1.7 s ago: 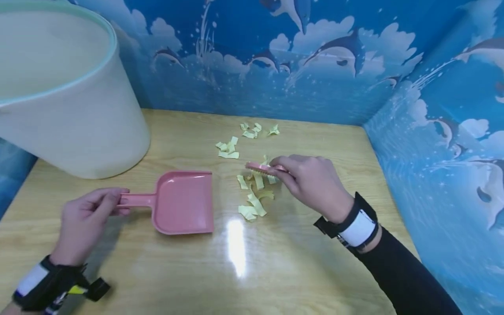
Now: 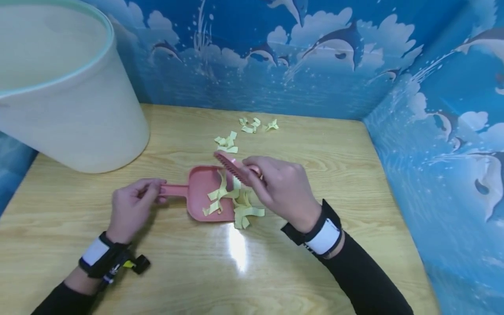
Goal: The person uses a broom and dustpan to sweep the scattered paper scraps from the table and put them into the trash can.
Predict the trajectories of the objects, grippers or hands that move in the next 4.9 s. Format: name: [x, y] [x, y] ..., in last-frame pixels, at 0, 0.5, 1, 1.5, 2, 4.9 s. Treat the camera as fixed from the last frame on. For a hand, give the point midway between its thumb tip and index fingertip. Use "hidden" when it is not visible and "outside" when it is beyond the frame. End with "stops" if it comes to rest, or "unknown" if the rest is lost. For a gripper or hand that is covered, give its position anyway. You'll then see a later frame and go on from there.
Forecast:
pink dustpan: [209, 193] [195, 200] [198, 205] [192, 201] [201, 200] hidden
small pink hand broom: [234, 168] [269, 208] [220, 192] [243, 158] [223, 165] [304, 202]
larger bunch of yellow paper scraps: [233, 201] [229, 204] [208, 204] [207, 198] [212, 200] hidden
left hand: [160, 183] [142, 189] [149, 194] [138, 192] [148, 193] unknown
right hand: [244, 169] [268, 190] [227, 182] [242, 160] [237, 167] [318, 188]

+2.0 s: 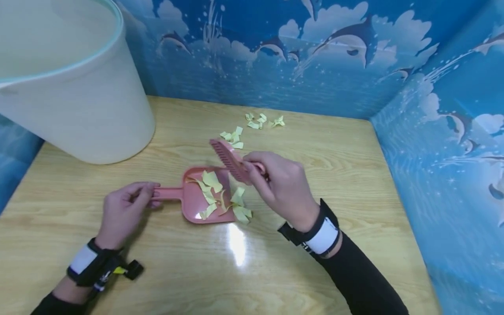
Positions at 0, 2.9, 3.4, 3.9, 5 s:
pink dustpan: [206, 195] hidden hidden [130, 160] [173, 182]
small pink hand broom: [232, 161] [312, 200] [312, 127] [253, 110] [239, 165]
smaller bunch of yellow paper scraps: [245, 129] [245, 129] [245, 129] [242, 133] [232, 182]
right hand: [245, 164] [326, 187] [314, 128] [255, 113] [254, 168]

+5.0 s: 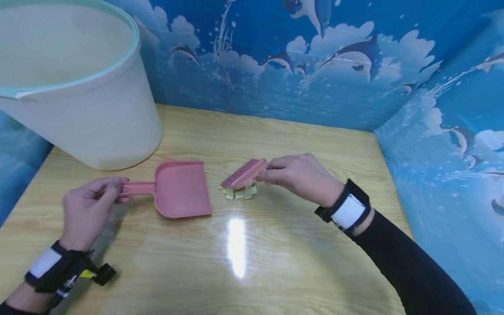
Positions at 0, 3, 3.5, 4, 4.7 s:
pink dustpan: [180, 189] hidden hidden [173, 109] [206, 189]
small pink hand broom: [247, 174] [310, 201] [313, 202] [323, 202] [331, 204]
right hand: [261, 178] [325, 187] [328, 187] [339, 190] [347, 193]

